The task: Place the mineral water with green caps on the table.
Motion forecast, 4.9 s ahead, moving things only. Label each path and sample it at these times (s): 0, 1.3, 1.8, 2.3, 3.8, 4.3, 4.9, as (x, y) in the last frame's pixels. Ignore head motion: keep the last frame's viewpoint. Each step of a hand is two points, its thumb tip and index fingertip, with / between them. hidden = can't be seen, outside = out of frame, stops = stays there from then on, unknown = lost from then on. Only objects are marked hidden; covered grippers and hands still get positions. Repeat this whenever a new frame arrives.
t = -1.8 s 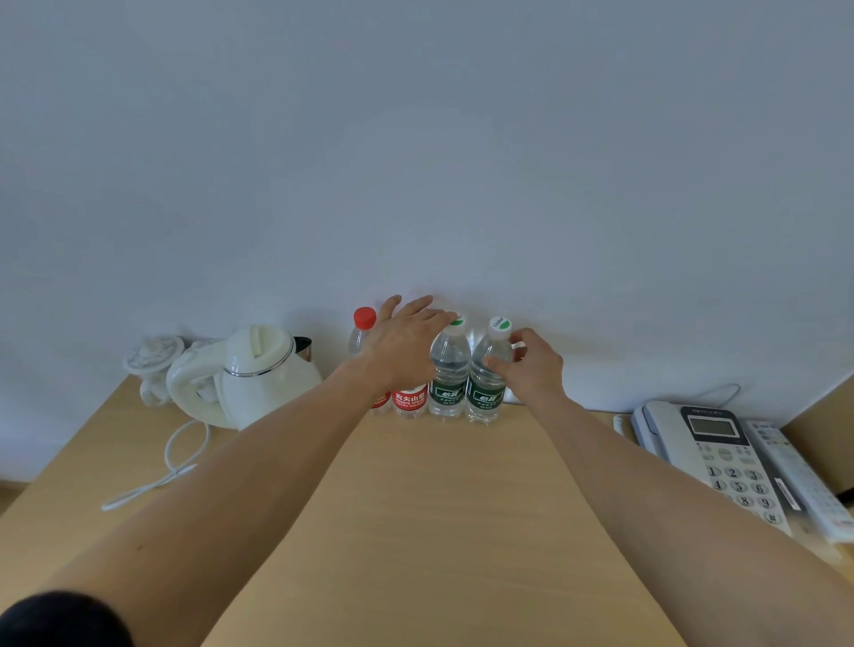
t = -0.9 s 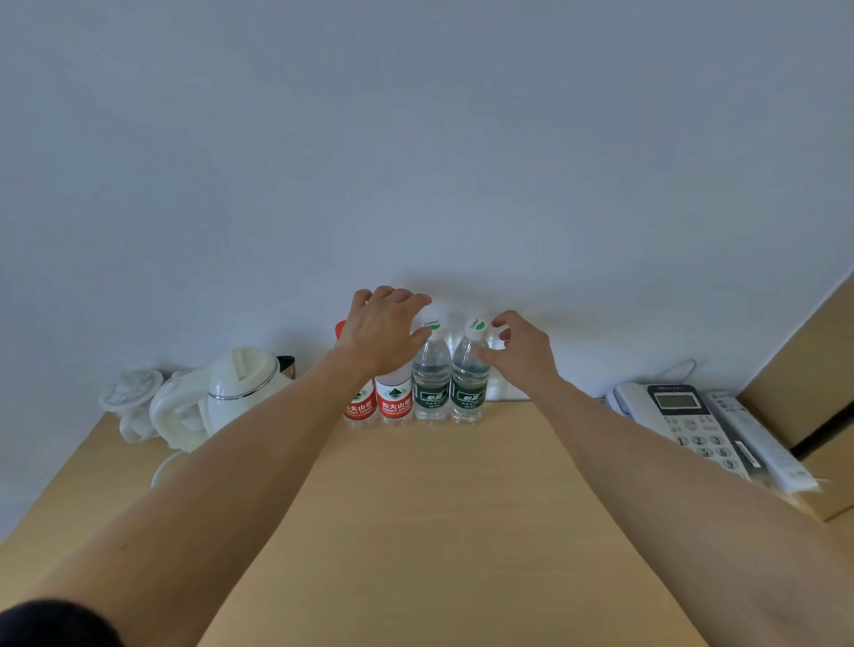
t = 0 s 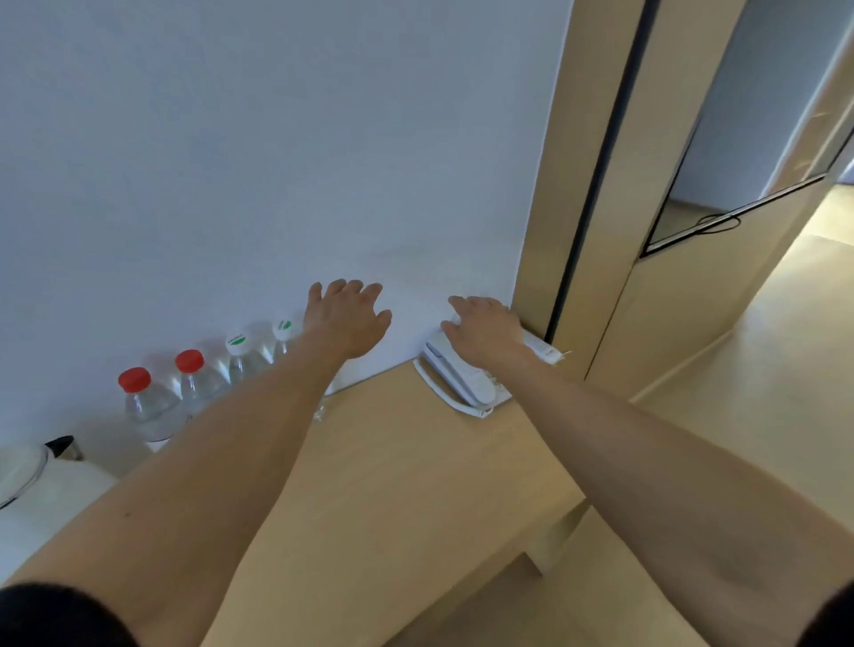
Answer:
left hand: (384, 308)/(375, 285) outside outside outside outside outside outside
right hand: (448, 317)/(455, 300) outside outside outside outside outside outside

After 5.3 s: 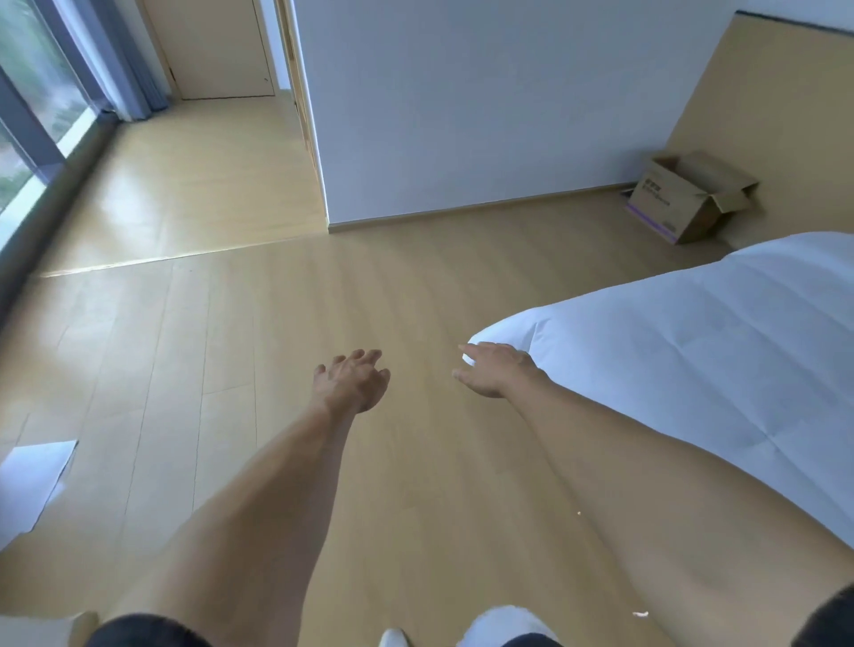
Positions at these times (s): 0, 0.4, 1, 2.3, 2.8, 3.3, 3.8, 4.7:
left hand: (383, 367)/(378, 350) (387, 278)/(385, 269) (409, 191)/(406, 187) (534, 127)/(538, 127) (578, 124)/(583, 125) (617, 109)/(622, 112) (655, 103)/(660, 108) (699, 113)/(702, 116)
right hand: (457, 367)/(463, 347) (441, 284)/(448, 273) (446, 200)/(452, 193) (558, 144)/(567, 144) (596, 138)/(607, 138) (632, 119)/(643, 119) (666, 116)/(675, 118) (709, 120)/(717, 125)

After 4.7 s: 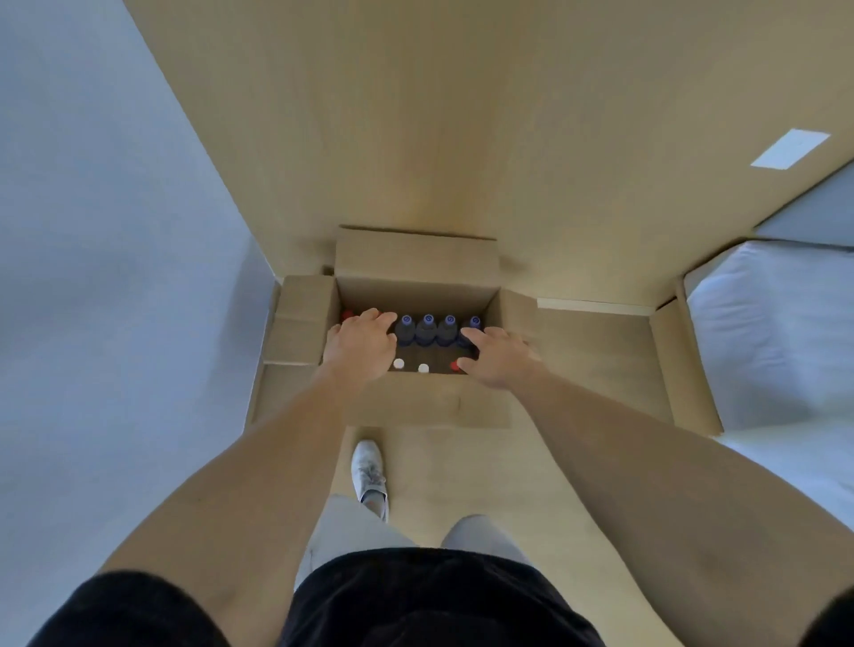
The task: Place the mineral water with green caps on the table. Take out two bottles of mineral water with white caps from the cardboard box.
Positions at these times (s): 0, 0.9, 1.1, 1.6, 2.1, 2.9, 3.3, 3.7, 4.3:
white-capped water bottle with red and white label: (423, 365) (423, 365) (423, 365) (423, 365) (423, 365) (401, 367) (405, 356) (405, 357) (409, 298)
white-capped water bottle with red and white label: hidden (423, 370) (423, 370) (423, 370) (423, 370) (421, 372) (422, 362) (423, 360) (433, 310)
left hand: (387, 330)/(392, 312) (373, 319)/(375, 313) (377, 324)/(379, 318) (375, 332)/(377, 325) (369, 331)/(372, 325) (395, 380)/(405, 360) (406, 366)/(403, 350) (403, 366)/(399, 352) (412, 305)/(413, 292)
right hand: (458, 359)/(466, 331) (457, 335)/(457, 323) (461, 338)/(461, 326) (458, 347)/(457, 334) (447, 351)/(445, 339) (422, 381)/(416, 367) (418, 369)/(418, 359) (421, 367)/(422, 354) (434, 312)/(431, 299)

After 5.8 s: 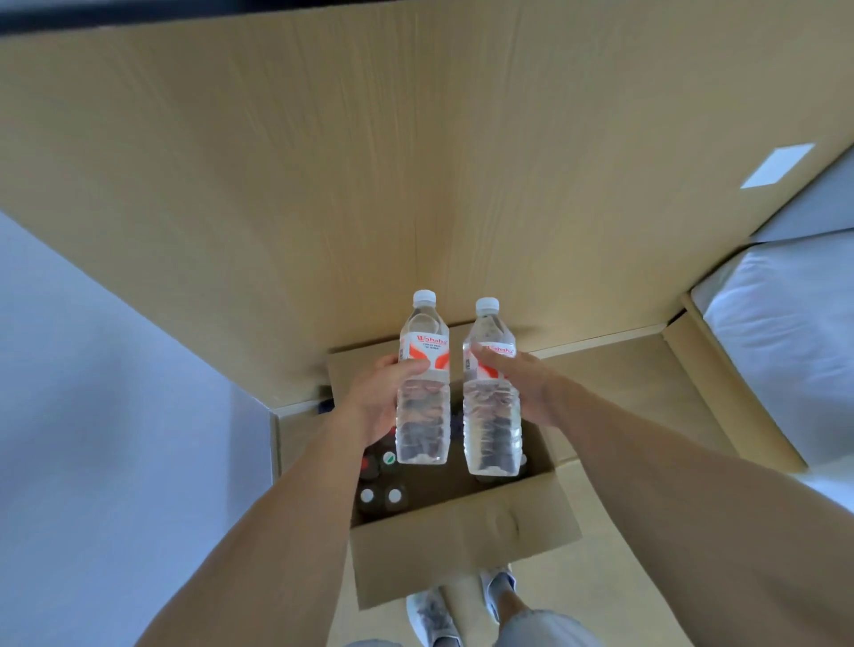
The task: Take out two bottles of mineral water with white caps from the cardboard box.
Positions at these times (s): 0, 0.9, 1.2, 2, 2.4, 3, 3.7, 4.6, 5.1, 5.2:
white-capped water bottle with red and white label: (424, 380) (671, 504) outside hidden hidden hidden hidden hidden hidden hidden
white-capped water bottle with red and white label: (491, 390) (726, 542) outside hidden hidden hidden hidden hidden hidden hidden
left hand: (432, 367)/(429, 362) (698, 510)/(677, 476) outside unknown
right hand: (466, 351)/(468, 362) (717, 525)/(693, 500) outside unknown

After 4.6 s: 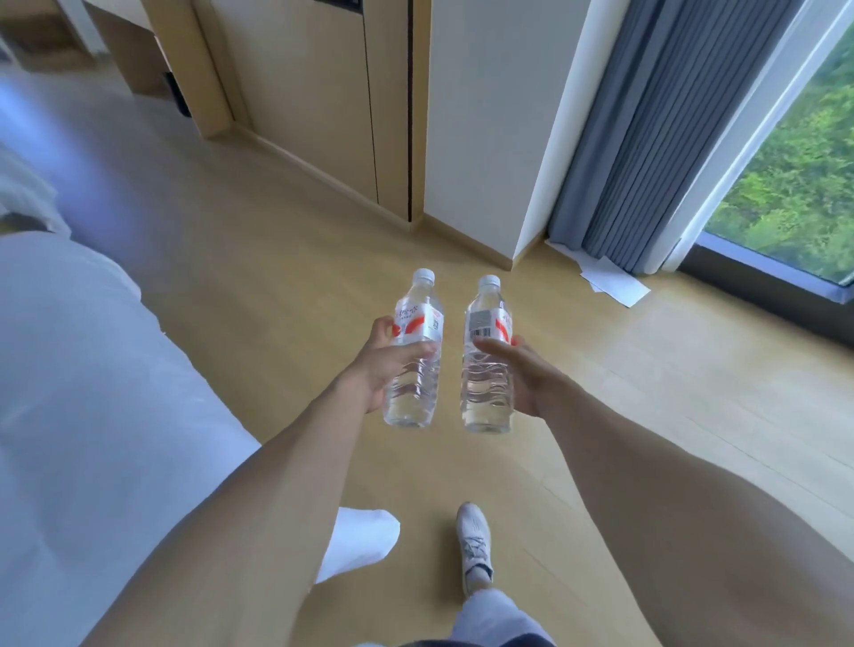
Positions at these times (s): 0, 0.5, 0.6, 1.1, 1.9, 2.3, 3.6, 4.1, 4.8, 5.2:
white-capped water bottle with red and white label: (414, 352) (405, 259) (392, 251) (303, 182) (200, 108) (163, 59) (99, 27) (87, 12) outside outside
white-capped water bottle with red and white label: (487, 356) (456, 251) (441, 241) (345, 179) (235, 103) (192, 57) (129, 33) (114, 17) outside outside
left hand: (438, 350)/(413, 328) (417, 243)/(401, 243) (403, 238)/(387, 237) (314, 169)/(300, 177) (211, 103)/(196, 104) (174, 52)/(155, 54) (107, 26)/(94, 21) (93, 8)/(82, 9) outside outside
right hand: (470, 347)/(481, 341) (454, 242)/(441, 249) (436, 236)/(430, 237) (338, 178)/(336, 183) (228, 101)/(228, 105) (188, 56)/(185, 55) (122, 30)/(127, 35) (105, 13)/(110, 18) outside outside

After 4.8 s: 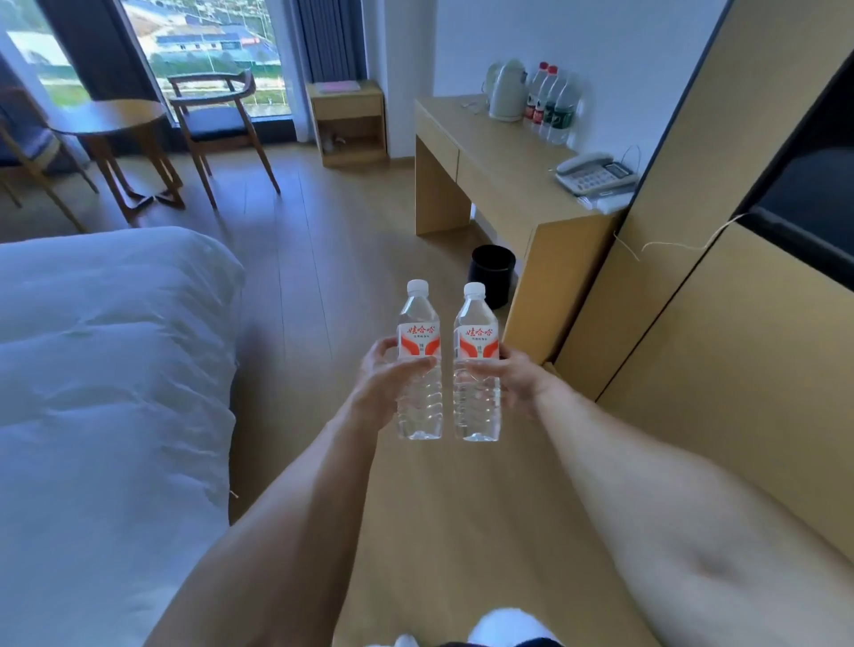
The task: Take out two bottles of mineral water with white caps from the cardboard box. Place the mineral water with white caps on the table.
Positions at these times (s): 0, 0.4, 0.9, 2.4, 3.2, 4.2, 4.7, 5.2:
white-capped water bottle with red and white label: (419, 363) (392, 282) (393, 204) (504, 121) (541, 123) (537, 111) (557, 110) (565, 110)
white-capped water bottle with red and white label: (476, 364) (443, 284) (435, 206) (526, 126) (554, 131) (549, 112) stops
left hand: (436, 364)/(410, 342) (406, 282)/(387, 266) (404, 202)/(388, 192) (503, 125)/(509, 115) (534, 130)/(546, 118) (537, 115)/(558, 93) (560, 110)/(580, 91) (567, 108)/(586, 89)
right hand: (462, 369)/(467, 351) (430, 284)/(441, 273) (423, 205)/(433, 200) (515, 125)/(535, 123) (541, 134)/(563, 126) (548, 113)/(566, 94) stops

